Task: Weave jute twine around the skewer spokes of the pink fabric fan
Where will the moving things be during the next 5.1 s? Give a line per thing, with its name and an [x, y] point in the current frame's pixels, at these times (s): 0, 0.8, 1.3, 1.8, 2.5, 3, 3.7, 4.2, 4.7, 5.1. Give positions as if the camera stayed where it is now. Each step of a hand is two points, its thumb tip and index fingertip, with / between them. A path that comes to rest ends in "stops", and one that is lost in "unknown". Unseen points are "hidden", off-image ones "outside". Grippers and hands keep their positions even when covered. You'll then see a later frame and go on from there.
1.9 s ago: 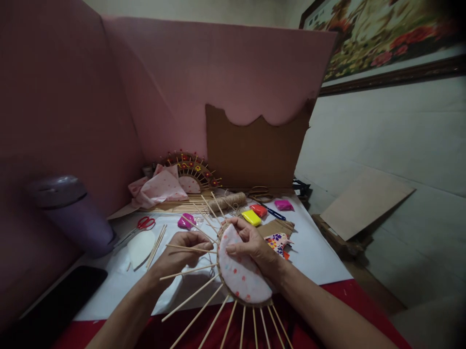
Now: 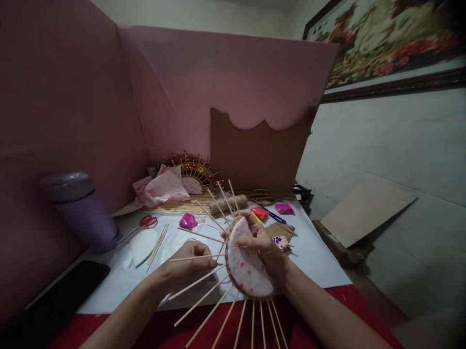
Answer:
pink fabric fan with skewer spokes: [244, 262] [245, 259] [243, 257] [246, 266] [243, 260] [248, 252] [254, 251] [254, 248] [251, 247] [246, 252]
jute twine strand: [217, 264] [201, 249] [194, 231] [196, 220] [192, 232] [186, 249] [201, 254] [214, 245] [230, 238] [225, 241]
left hand: [220, 262]/[207, 267] [201, 242]/[193, 254] [192, 238]/[190, 236] [197, 214]/[188, 221] [189, 233]/[178, 239] [181, 253]/[181, 262] [201, 258]/[192, 268] [201, 231]/[193, 237] [233, 241]/[231, 236] [228, 247]/[225, 240]
right hand: [241, 243]/[239, 215] [241, 240]/[242, 215] [240, 239]/[241, 216] [241, 246]/[237, 219] [237, 239]/[239, 216] [248, 227]/[252, 208] [253, 227]/[254, 206] [253, 224]/[255, 207] [253, 225]/[255, 204] [245, 227]/[249, 210]

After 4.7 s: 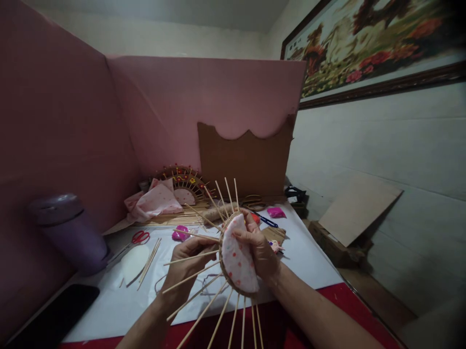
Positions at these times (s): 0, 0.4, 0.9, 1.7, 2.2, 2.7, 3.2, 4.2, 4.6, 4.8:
pink fabric fan with skewer spokes: [237, 255] [233, 260] [232, 257] [228, 265] [227, 266] [232, 259] stops
jute twine strand: [216, 247] [213, 251] [213, 250] [209, 253] [209, 257] [208, 255] [179, 238] [168, 254] [178, 257] [183, 253]
left hand: [219, 250]/[217, 245] [216, 256]/[214, 250] [216, 258]/[219, 248] [210, 257]/[211, 261] [211, 255]/[209, 264] [206, 259]/[204, 263] [176, 233]/[163, 251] [161, 259]/[157, 261] [170, 253]/[160, 267] [175, 254]/[167, 261]
right hand: [238, 232]/[240, 212] [230, 235]/[236, 218] [230, 234]/[233, 223] [223, 245]/[221, 238] [222, 245]/[220, 242] [228, 239]/[223, 240] [229, 238]/[227, 238] [230, 237]/[228, 234] [228, 240]/[226, 239] [227, 242]/[225, 240]

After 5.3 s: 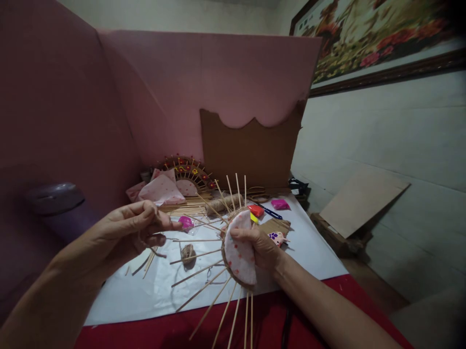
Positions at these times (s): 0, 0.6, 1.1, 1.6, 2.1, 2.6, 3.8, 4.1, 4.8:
jute twine strand: [172, 216] [215, 235] [218, 242] [219, 244] [208, 244] [177, 243] [227, 270] [223, 285] [177, 258]
left hand: [158, 210]/[156, 219] [212, 234]/[213, 233] [222, 247]/[226, 238] [219, 246]/[222, 242] [207, 249]/[208, 250] [177, 244]/[174, 248] [225, 282]/[236, 289] [212, 289]/[217, 293] [172, 261]/[168, 267]
right hand: [232, 233]/[231, 231] [236, 232]/[230, 229] [235, 233]/[232, 223] [235, 232]/[229, 227] [234, 231]/[231, 229] [235, 230]/[234, 227] [234, 225]/[227, 228] [237, 221]/[230, 224] [239, 220]/[230, 222]

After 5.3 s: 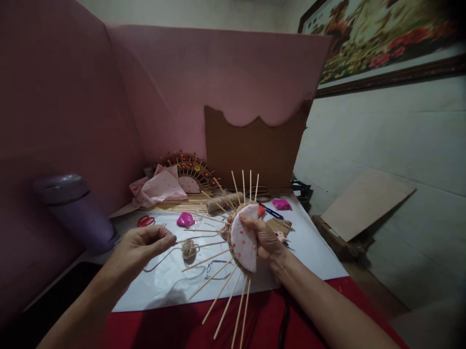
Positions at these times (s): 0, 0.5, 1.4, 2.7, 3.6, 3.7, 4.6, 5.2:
pink fabric fan with skewer spokes: [243, 238] [241, 240] [239, 244] [233, 242] [239, 244] [240, 242] [252, 225] [248, 228]
jute twine strand: [180, 241] [213, 239] [219, 240] [215, 237] [219, 244] [218, 245] [211, 239] [199, 230]
left hand: [179, 237]/[169, 249] [215, 245]/[216, 247] [224, 242]/[221, 243] [217, 237]/[222, 242] [221, 243]/[223, 239] [220, 244]/[222, 241] [212, 243]/[210, 248] [194, 234]/[191, 235]
right hand: [241, 217]/[234, 217] [239, 220]/[231, 222] [236, 222]/[234, 222] [234, 222]/[227, 226] [238, 232]/[230, 224] [240, 231]/[231, 224] [252, 216]/[244, 208] [247, 217]/[239, 211]

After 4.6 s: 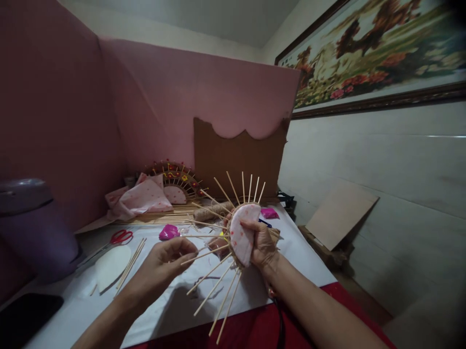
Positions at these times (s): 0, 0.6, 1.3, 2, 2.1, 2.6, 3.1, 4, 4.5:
jute twine strand: [199, 250] [186, 239] [222, 265] [209, 254] [205, 253] [202, 245] [198, 249] [215, 275] [223, 284]
left hand: [200, 254]/[198, 261] [181, 243]/[178, 245] [212, 276]/[221, 282] [200, 259]/[204, 262] [201, 259]/[202, 262] [198, 256]/[203, 253] [192, 253]/[194, 254] [217, 275]/[210, 289] [225, 291]/[220, 303]

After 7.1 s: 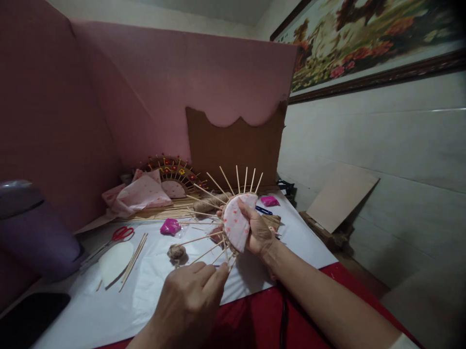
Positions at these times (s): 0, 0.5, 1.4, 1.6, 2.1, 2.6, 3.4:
pink fabric fan with skewer spokes: [237, 222] [246, 214] [238, 224] [238, 224] [236, 227] [230, 225] [230, 227]
jute twine strand: [229, 262] [213, 246] [224, 259] [223, 250] [222, 254] [215, 252] [213, 253]
left hand: [221, 276]/[228, 277] [203, 262]/[212, 255] [228, 268]/[222, 262] [227, 258]/[228, 259] [226, 253]/[220, 260] [221, 250]/[218, 251] [223, 254]/[219, 257]
right hand: [238, 201]/[225, 207] [248, 195]/[235, 198] [238, 202]/[224, 207] [238, 202]/[224, 208] [235, 206]/[221, 210] [228, 213]/[217, 215] [227, 214]/[219, 220]

